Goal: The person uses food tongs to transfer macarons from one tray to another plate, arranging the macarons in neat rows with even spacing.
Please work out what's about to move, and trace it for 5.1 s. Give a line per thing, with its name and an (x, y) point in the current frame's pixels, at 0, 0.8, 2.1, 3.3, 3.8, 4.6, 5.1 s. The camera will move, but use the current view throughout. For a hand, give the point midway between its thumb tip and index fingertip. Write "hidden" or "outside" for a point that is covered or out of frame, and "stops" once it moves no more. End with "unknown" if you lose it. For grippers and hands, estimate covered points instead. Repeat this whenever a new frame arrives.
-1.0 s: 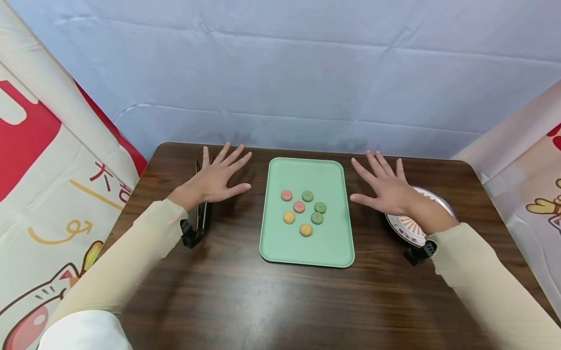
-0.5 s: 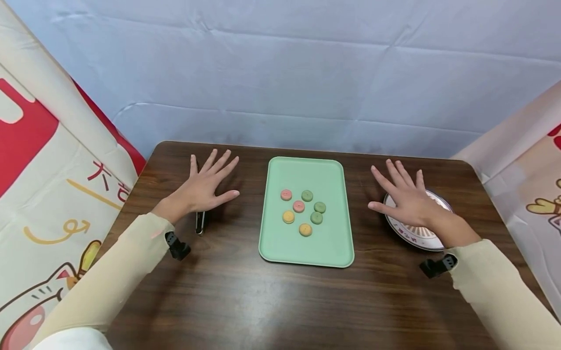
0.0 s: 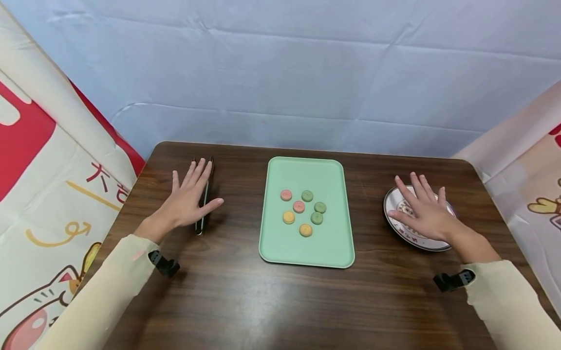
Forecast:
metal food tongs: (203, 194) (203, 194) (202, 192) (192, 188) stops
left hand: (224, 180) (211, 188) (206, 192) (197, 190) (198, 189) stops
right hand: (400, 193) (433, 206) (437, 218) unknown

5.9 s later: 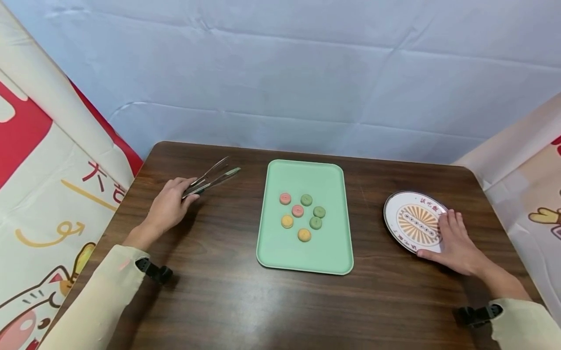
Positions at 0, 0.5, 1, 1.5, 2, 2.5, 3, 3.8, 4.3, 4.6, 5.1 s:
metal food tongs: (195, 189) (200, 189) (206, 191) (212, 192) (217, 191) (224, 191) (232, 193) (242, 195) (247, 196) stops
left hand: (204, 187) (209, 189) (216, 192) (220, 192) (227, 191) (235, 192) (242, 194) (251, 195) (257, 197) stops

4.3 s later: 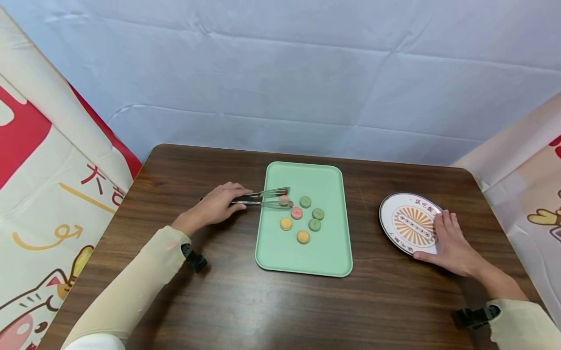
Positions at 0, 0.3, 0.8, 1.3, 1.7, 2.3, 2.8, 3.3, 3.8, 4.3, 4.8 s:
metal food tongs: (246, 198) (247, 199) (249, 199) (249, 200) (249, 200) (249, 200) (252, 197) (257, 193) (264, 190) (272, 187) (286, 182)
pink macaron: (284, 199) (284, 199) (285, 199) (285, 198) (286, 198) (287, 198) (288, 196) (295, 191) (300, 188) (309, 185) (323, 182)
left hand: (256, 199) (258, 199) (258, 199) (258, 199) (258, 200) (258, 199) (261, 197) (266, 193) (272, 191) (281, 188) (293, 184)

